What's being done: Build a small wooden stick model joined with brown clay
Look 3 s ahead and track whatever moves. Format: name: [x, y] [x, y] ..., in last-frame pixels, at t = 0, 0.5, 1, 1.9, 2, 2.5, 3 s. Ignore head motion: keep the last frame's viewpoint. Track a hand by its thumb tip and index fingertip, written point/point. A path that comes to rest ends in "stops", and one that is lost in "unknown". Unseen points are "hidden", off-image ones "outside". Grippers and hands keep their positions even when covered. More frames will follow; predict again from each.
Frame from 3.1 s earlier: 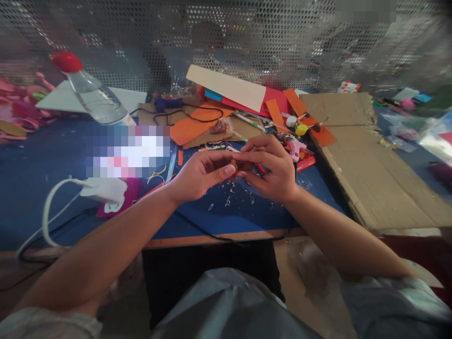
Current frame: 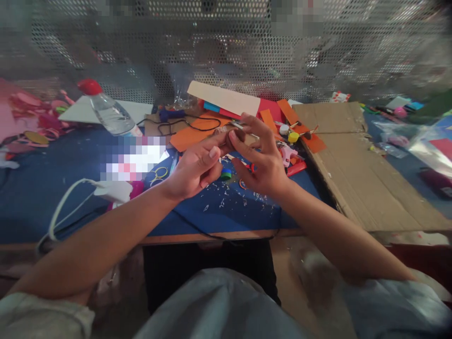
small lump of brown clay: [234, 138] [244, 135] [243, 149] [211, 176] [205, 176] [216, 181] hidden
left hand: [224, 146]/[248, 136] [247, 144]/[253, 127] [252, 158]/[249, 143] [207, 177]/[216, 168] [200, 176]/[215, 172] [212, 177]/[216, 186] [218, 178]/[220, 200]
right hand: [232, 161]/[224, 139] [235, 161]/[233, 135] [250, 162]/[240, 148] [215, 187]/[206, 176] [213, 184]/[208, 184] [217, 196]/[222, 186] [218, 187]/[205, 167]

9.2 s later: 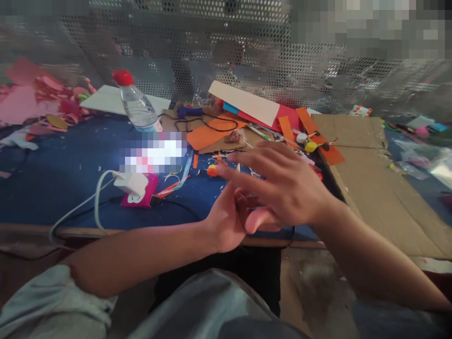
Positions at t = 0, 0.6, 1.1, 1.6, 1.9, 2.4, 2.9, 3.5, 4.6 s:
small lump of brown clay: hidden [235, 193] [230, 193] [222, 174] stops
flat wooden craft stick: hidden [251, 162] [247, 161] [257, 152] [237, 176] stops
left hand: [244, 167]/[270, 192] [256, 208]/[250, 199] [243, 202]/[243, 197] [234, 181]/[236, 167] [233, 182]/[232, 175] stops
right hand: [240, 223]/[217, 171] [268, 148]/[266, 150] [250, 165]/[247, 162] [258, 158]/[259, 159] [243, 176]/[250, 191] [241, 172]/[256, 190] [234, 177]/[253, 190] [233, 174]/[252, 190] [242, 177]/[254, 194]

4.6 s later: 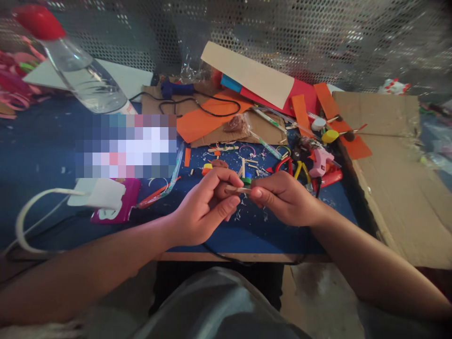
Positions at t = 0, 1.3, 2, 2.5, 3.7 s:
flat wooden craft stick: [239, 190] [249, 179] [238, 188] [269, 144] hidden
left hand: [241, 202]/[239, 190] [244, 203]/[247, 176] [245, 207]/[260, 166] [244, 198]/[248, 191] [228, 223]/[278, 221]
right hand: [251, 195]/[264, 210] [260, 187]/[240, 185] [252, 189]/[236, 186] [283, 147]/[269, 139] [259, 205]/[242, 198]

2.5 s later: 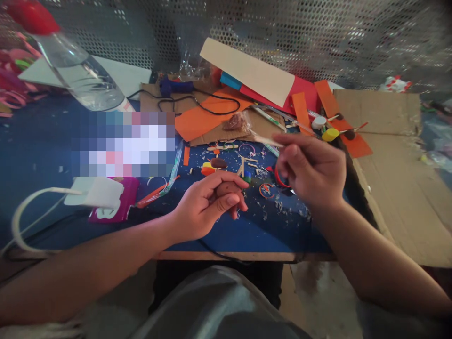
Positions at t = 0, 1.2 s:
left hand: [243, 198]/[247, 190] [227, 222]/[278, 220]
right hand: [283, 146]/[269, 137] [258, 205]/[242, 197]

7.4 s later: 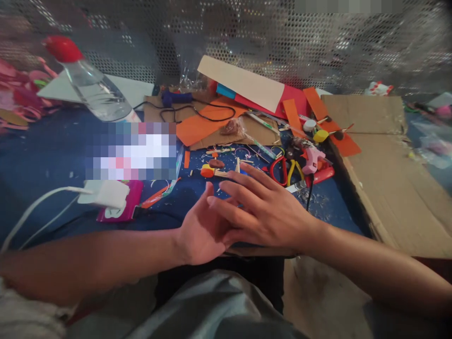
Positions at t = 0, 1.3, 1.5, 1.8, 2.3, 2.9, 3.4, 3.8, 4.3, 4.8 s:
small lump of brown clay: [231, 202] [239, 200] [239, 198] [237, 197] [238, 202] [237, 205] [240, 205] [238, 204] [235, 201] [239, 197]
right hand: [220, 240]/[209, 203] [238, 213]/[234, 194] [241, 208]/[236, 196] [240, 206]/[237, 193] [238, 208]/[231, 196] [236, 205]/[231, 192] [237, 206]/[231, 197] [239, 205]/[230, 197] [235, 216]/[224, 190] [235, 214]/[234, 186]

